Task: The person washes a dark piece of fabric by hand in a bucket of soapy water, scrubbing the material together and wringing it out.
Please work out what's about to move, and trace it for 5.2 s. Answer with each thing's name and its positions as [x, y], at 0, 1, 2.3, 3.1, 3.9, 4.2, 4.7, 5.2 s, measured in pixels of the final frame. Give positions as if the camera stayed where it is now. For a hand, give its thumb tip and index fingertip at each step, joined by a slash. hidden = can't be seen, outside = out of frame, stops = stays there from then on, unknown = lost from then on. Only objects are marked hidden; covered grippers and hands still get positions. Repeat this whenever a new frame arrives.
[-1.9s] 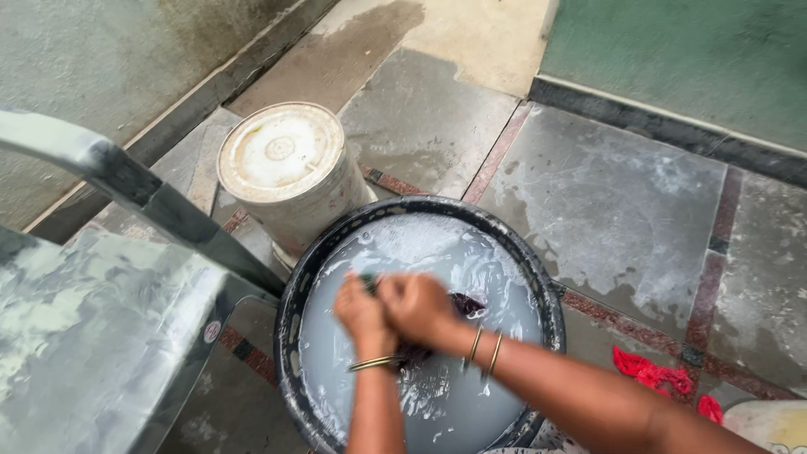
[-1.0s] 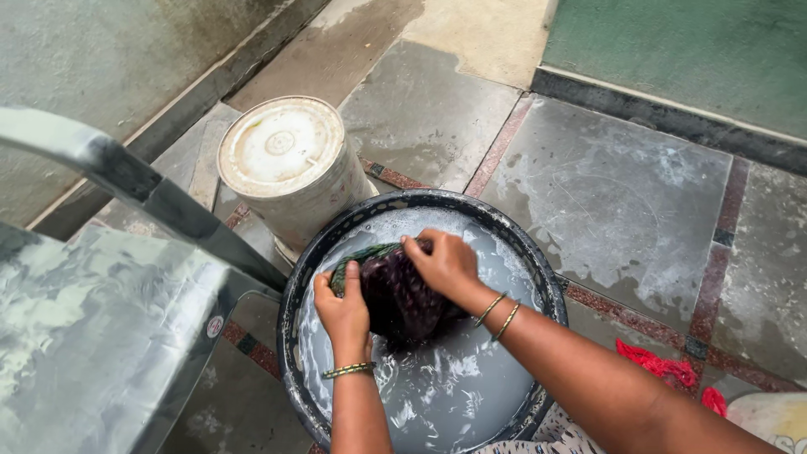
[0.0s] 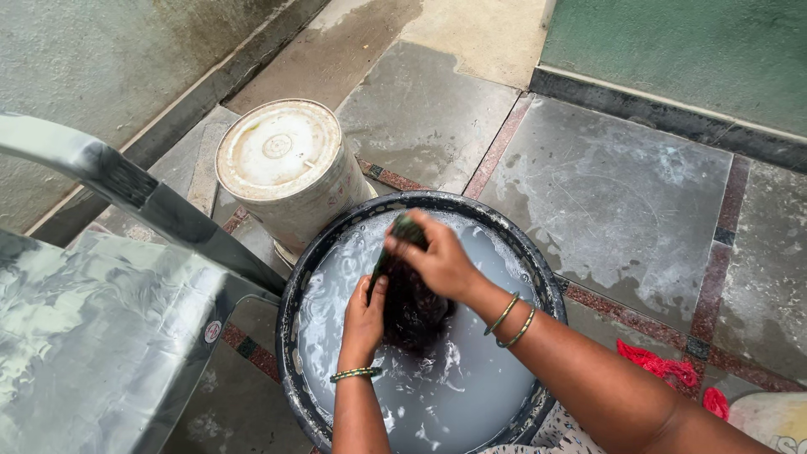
dark purple cloth with green trim: [411, 298] [418, 337] [419, 345] [414, 373] [414, 355] [412, 366] [413, 346] [411, 356]
left hand: [382, 275]/[385, 282] [373, 281]/[380, 294] [369, 285]/[380, 295] [366, 280]/[374, 294] [371, 279]/[377, 286] [364, 281]/[374, 286] [378, 278]/[386, 287] [372, 278]/[380, 285]
right hand: [389, 243]/[393, 238] [388, 251]/[401, 272] [389, 253]/[400, 282] [377, 290]/[381, 307] [377, 273]/[380, 284] [375, 283]/[376, 288] [389, 252]/[399, 275] [376, 274]/[379, 284]

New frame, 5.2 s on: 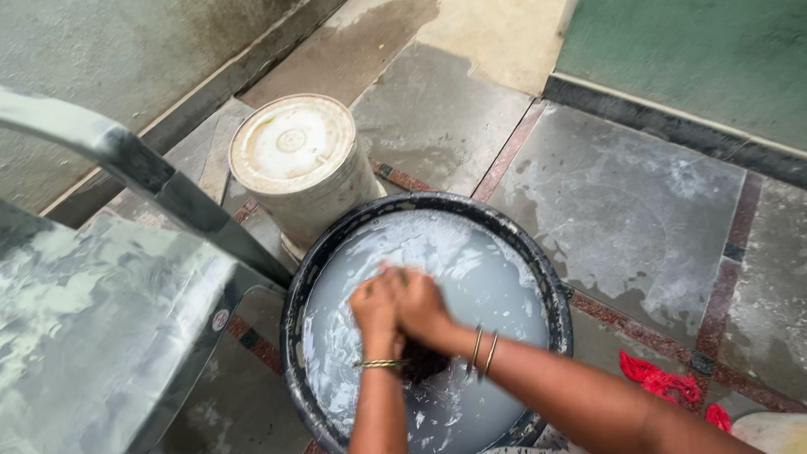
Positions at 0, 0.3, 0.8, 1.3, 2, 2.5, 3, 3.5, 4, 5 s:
dark purple cloth with green trim: [419, 356] [420, 328] [415, 318] [431, 292] [421, 342] [428, 345] [413, 357] [411, 314] [409, 300] [434, 320]
left hand: [382, 276]/[390, 284] [385, 267]/[394, 281] [383, 267]/[388, 276] [385, 261]/[395, 264] [378, 281]/[380, 291] [380, 277]/[386, 283] [358, 285]/[363, 285] [361, 262]/[377, 263] [377, 264]/[379, 265] [346, 272]/[362, 290]
right hand: [388, 272]/[390, 282] [397, 244]/[415, 267] [392, 269]/[401, 270] [449, 199]/[450, 224] [389, 269]/[388, 277] [396, 272]/[400, 293] [379, 295]/[379, 307] [396, 265]/[374, 264] [399, 249]/[389, 246] [381, 295]/[388, 311]

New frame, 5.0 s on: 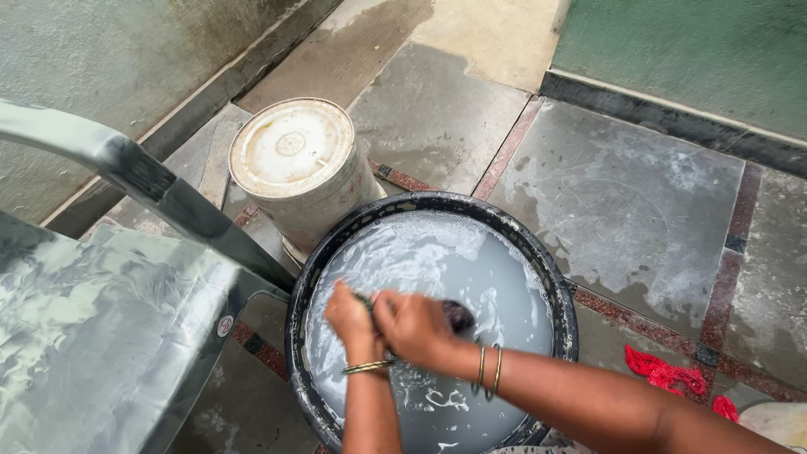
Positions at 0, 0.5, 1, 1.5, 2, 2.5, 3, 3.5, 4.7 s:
dark purple cloth with green trim: [435, 320] [422, 347] [418, 314] [409, 298] [440, 313] [431, 340] [411, 309] [415, 311] [429, 305]
left hand: [345, 276]/[362, 293] [360, 276]/[375, 290] [365, 270]/[378, 264] [345, 272]/[355, 263] [348, 277]/[367, 290] [359, 274]/[376, 286] [368, 280]/[355, 281] [390, 294]/[387, 274] [382, 296]/[379, 287]
right hand: [381, 297]/[389, 313] [393, 270]/[398, 287] [394, 269]/[397, 272] [412, 232]/[408, 237] [385, 288]/[393, 302] [390, 276]/[399, 298] [402, 272]/[402, 247] [392, 266]/[397, 259] [412, 263]/[409, 247]

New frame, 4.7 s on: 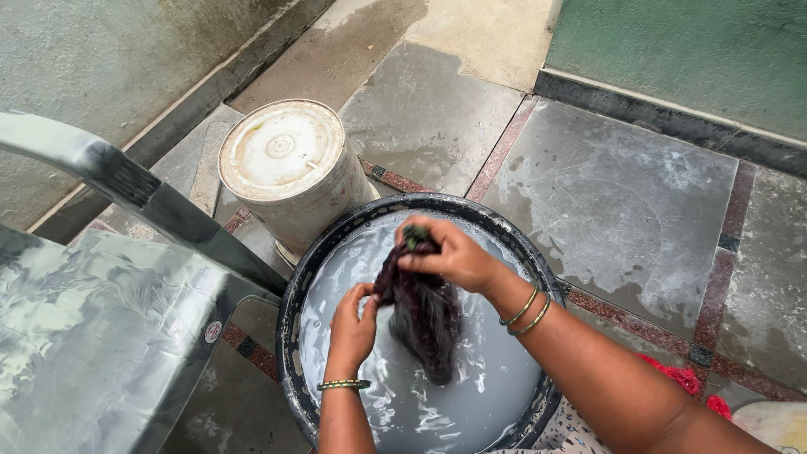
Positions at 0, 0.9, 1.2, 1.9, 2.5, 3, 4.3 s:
dark purple cloth with green trim: [422, 306] [412, 307] [411, 333] [409, 332] [417, 305] [402, 282] [381, 268]
left hand: [375, 297]/[373, 289] [371, 288]/[370, 288] [388, 294]/[384, 293] [393, 305]/[389, 300] [420, 293]/[389, 253] [376, 280]/[352, 269] [333, 248]/[315, 266]
right hand: [403, 265]/[400, 249] [393, 255]/[389, 244] [387, 313]/[379, 275] [391, 306]/[387, 288] [387, 251]/[385, 243] [446, 189]/[434, 206] [387, 232]/[400, 222]

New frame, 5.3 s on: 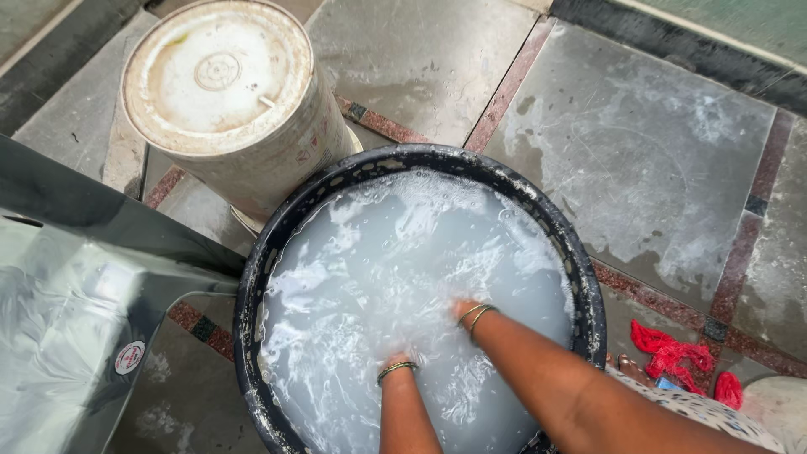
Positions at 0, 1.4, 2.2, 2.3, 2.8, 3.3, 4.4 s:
dark purple cloth with green trim: hidden [354, 203] [395, 314] [397, 320] [390, 280] [433, 321] [431, 336]
left hand: [412, 333]/[401, 326] [283, 133]/[281, 135] [385, 314]/[384, 308] [394, 319]/[389, 310] [331, 253]/[351, 263] [380, 266]/[398, 277] [360, 260]/[389, 270]
right hand: [448, 323]/[447, 317] [345, 128]/[338, 109] [432, 287]/[422, 284] [427, 289]/[420, 281] [370, 298]/[388, 296] [397, 258]/[413, 284] [390, 264]/[400, 285]

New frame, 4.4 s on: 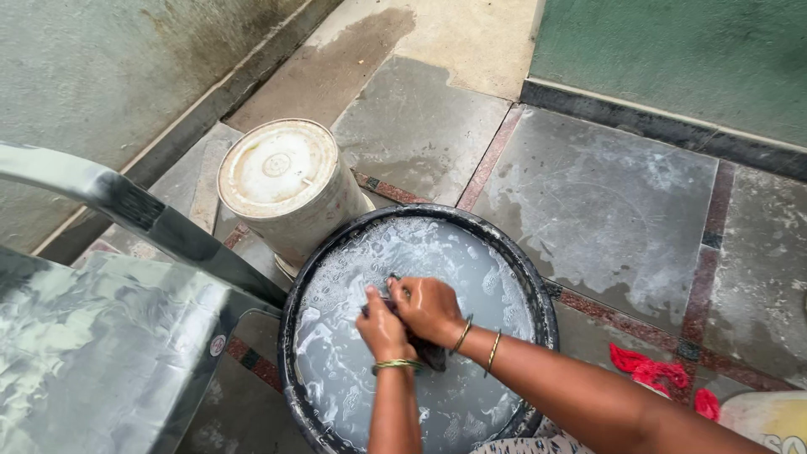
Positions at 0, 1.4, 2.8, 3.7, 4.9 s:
dark purple cloth with green trim: [421, 346] [420, 334] [430, 353] [427, 351] [425, 301]
left hand: [364, 289]/[387, 297] [355, 289]/[377, 301] [367, 295]/[391, 308] [365, 292]/[391, 306] [396, 303]/[396, 302]
right hand: [384, 286]/[394, 304] [386, 296]/[394, 314] [395, 291]/[406, 311] [391, 298]/[396, 309] [422, 231]/[419, 234]

